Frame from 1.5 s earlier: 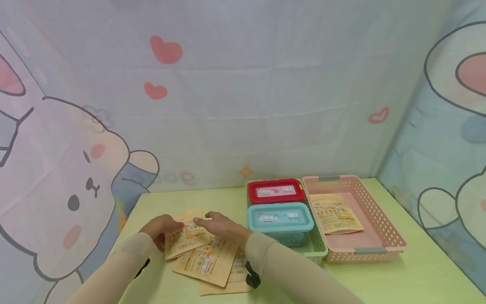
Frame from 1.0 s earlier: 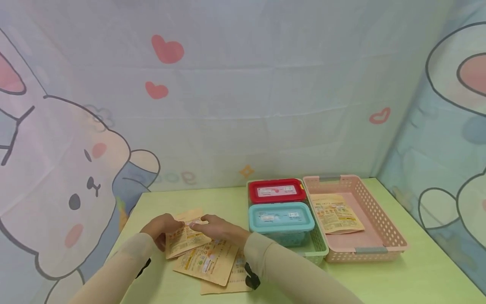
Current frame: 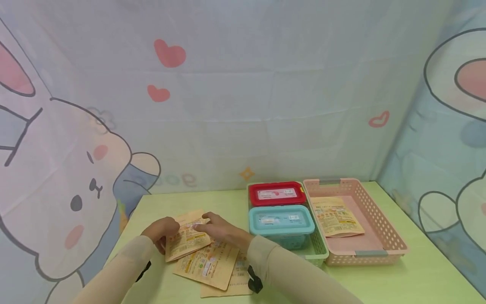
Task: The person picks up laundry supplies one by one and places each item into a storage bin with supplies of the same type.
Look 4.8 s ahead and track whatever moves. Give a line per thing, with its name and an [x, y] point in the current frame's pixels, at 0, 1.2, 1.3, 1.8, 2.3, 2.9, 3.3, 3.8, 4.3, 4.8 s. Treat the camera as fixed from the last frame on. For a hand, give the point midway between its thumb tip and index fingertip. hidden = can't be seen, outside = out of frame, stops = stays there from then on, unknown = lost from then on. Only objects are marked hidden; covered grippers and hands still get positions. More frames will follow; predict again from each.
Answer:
yellow-orange laundry supply pouch: [187, 236] [195, 222] [194, 222] [197, 214] [198, 213] [204, 205] [205, 202] [208, 196] [216, 191] [226, 185]
left hand: [179, 227] [180, 204] [180, 204] [186, 204] [186, 203] [187, 193] [189, 191] [189, 187] [195, 183] [205, 176]
right hand: [199, 216] [209, 207] [209, 206] [211, 200] [212, 199] [216, 193] [220, 191] [227, 186] [236, 184] [244, 180]

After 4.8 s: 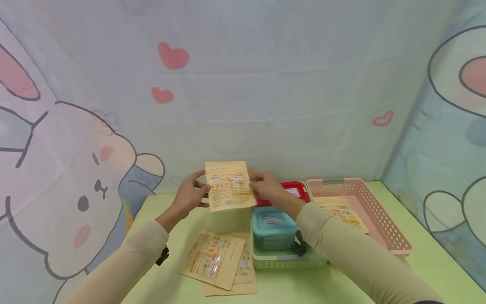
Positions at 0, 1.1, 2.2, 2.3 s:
yellow-orange laundry supply pouch: [229, 185] [245, 182] [257, 179] hidden
left hand: [208, 177] [224, 181] [235, 182] unknown
right hand: [247, 180] [260, 173] [271, 167] unknown

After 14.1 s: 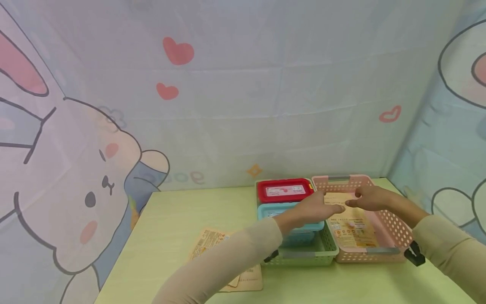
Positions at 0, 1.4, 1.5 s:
left hand: [328, 195] [280, 187] [278, 186]
right hand: [344, 196] [318, 188] [316, 188]

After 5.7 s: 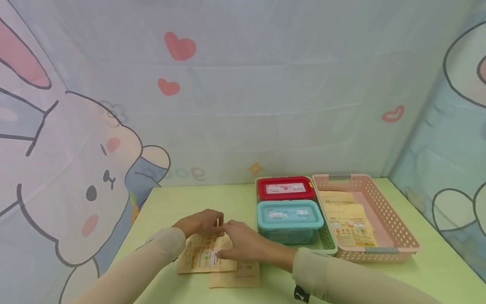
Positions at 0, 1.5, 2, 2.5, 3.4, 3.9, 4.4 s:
yellow-orange laundry supply pouch: [207, 252] [201, 250] [201, 250] [200, 248] [199, 246] [201, 244] [206, 233]
left hand: [223, 226] [216, 225] [215, 225] [215, 223] [214, 221] [215, 217] [217, 206]
right hand: [219, 239] [223, 241] [224, 242] [224, 243] [223, 246] [225, 239] [226, 226]

